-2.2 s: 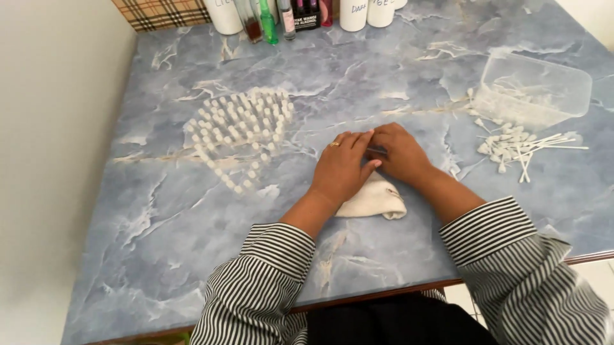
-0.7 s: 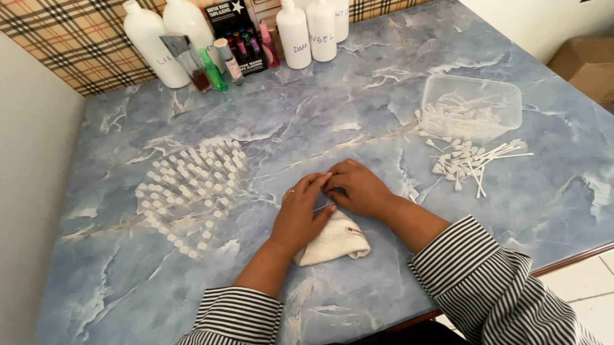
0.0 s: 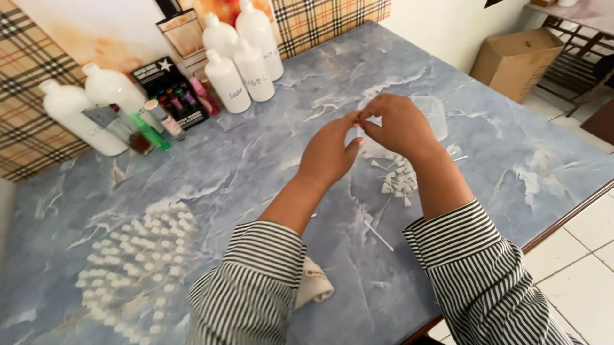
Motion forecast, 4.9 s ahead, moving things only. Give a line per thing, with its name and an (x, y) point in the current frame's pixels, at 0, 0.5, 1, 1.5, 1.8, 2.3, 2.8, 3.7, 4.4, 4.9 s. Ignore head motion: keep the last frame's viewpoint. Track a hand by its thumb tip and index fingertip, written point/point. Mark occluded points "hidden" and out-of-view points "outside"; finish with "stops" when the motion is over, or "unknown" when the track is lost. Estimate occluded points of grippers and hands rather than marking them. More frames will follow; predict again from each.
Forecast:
small clear glass vial: hidden hidden hidden hidden hidden (307, 169) (265, 212) (264, 208) stops
left hand: (360, 141)/(357, 113) (377, 132)/(380, 136) (379, 131)/(380, 138) (378, 125)/(381, 133) (380, 123)/(380, 111) (313, 170)/(309, 155) (271, 216)/(267, 205) (267, 214)/(260, 197) (265, 213)/(259, 199) (261, 214)/(253, 198)
right hand: (364, 122)/(364, 118) (391, 132)/(393, 130) (394, 133)/(395, 130) (391, 129)/(392, 122) (388, 110)/(383, 106) (321, 173)/(310, 159) (273, 217)/(263, 200) (276, 211)/(266, 193) (274, 209)/(270, 196) (273, 206)/(272, 198)

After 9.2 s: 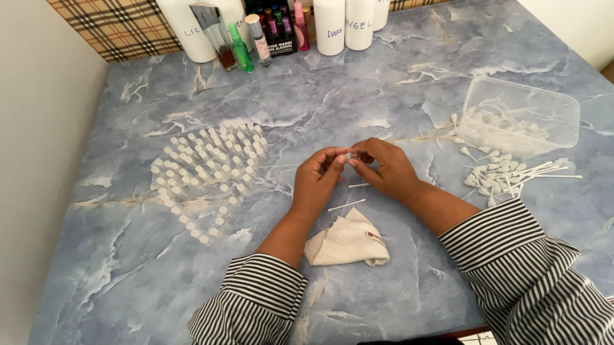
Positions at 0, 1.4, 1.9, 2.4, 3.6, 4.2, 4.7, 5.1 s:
small clear glass vial: (345, 156) (340, 160) (339, 161) (340, 162) (346, 156) (345, 156) (339, 159) (331, 156)
left hand: (344, 156)/(346, 150) (345, 163)/(342, 150) (349, 164)/(344, 149) (349, 164)/(342, 149) (345, 160)/(348, 151) (342, 158)/(347, 149) (345, 161)/(343, 149) (332, 157)/(333, 145)
right hand: (350, 160)/(352, 151) (351, 157)/(348, 156) (351, 161)/(348, 158) (351, 162)/(347, 158) (350, 161)/(349, 149) (346, 167)/(344, 147) (347, 166)/(345, 147) (340, 159)/(333, 142)

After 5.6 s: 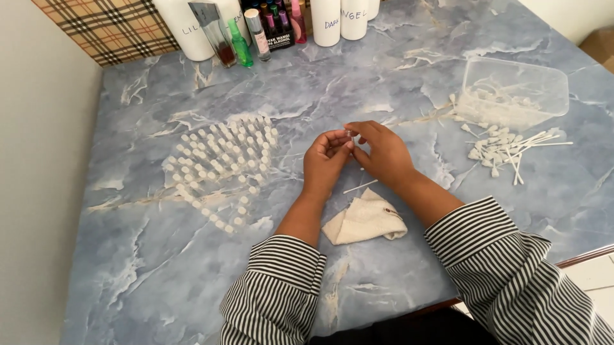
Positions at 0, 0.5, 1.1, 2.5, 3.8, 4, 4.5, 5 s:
right hand: (354, 148)/(347, 127) (354, 149)/(356, 126) (354, 150)/(354, 129) (358, 148)/(355, 129) (358, 148)/(355, 129) (364, 142)/(362, 128) (359, 144)/(358, 133) (385, 161)/(382, 158)

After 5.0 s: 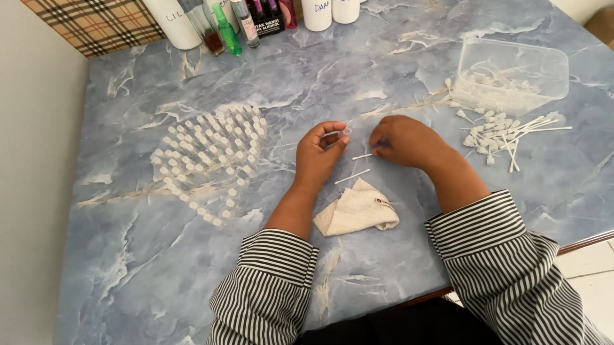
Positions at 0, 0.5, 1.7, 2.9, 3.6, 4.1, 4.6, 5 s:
white cotton swab: (366, 155) (370, 118) (355, 134) stops
right hand: (377, 150)/(373, 147) (381, 123)/(387, 122) (360, 131)/(369, 134) (360, 135)/(365, 134) stops

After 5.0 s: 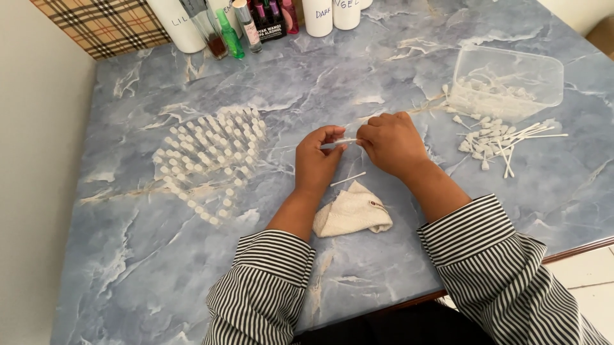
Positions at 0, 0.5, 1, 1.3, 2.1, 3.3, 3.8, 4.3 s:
right hand: (361, 138)/(365, 140) (364, 138)/(367, 139) (358, 139)/(362, 139) (360, 141)/(365, 139) (363, 142)/(365, 137) (363, 138)/(366, 138) (371, 145)/(372, 142) (355, 155)/(356, 151)

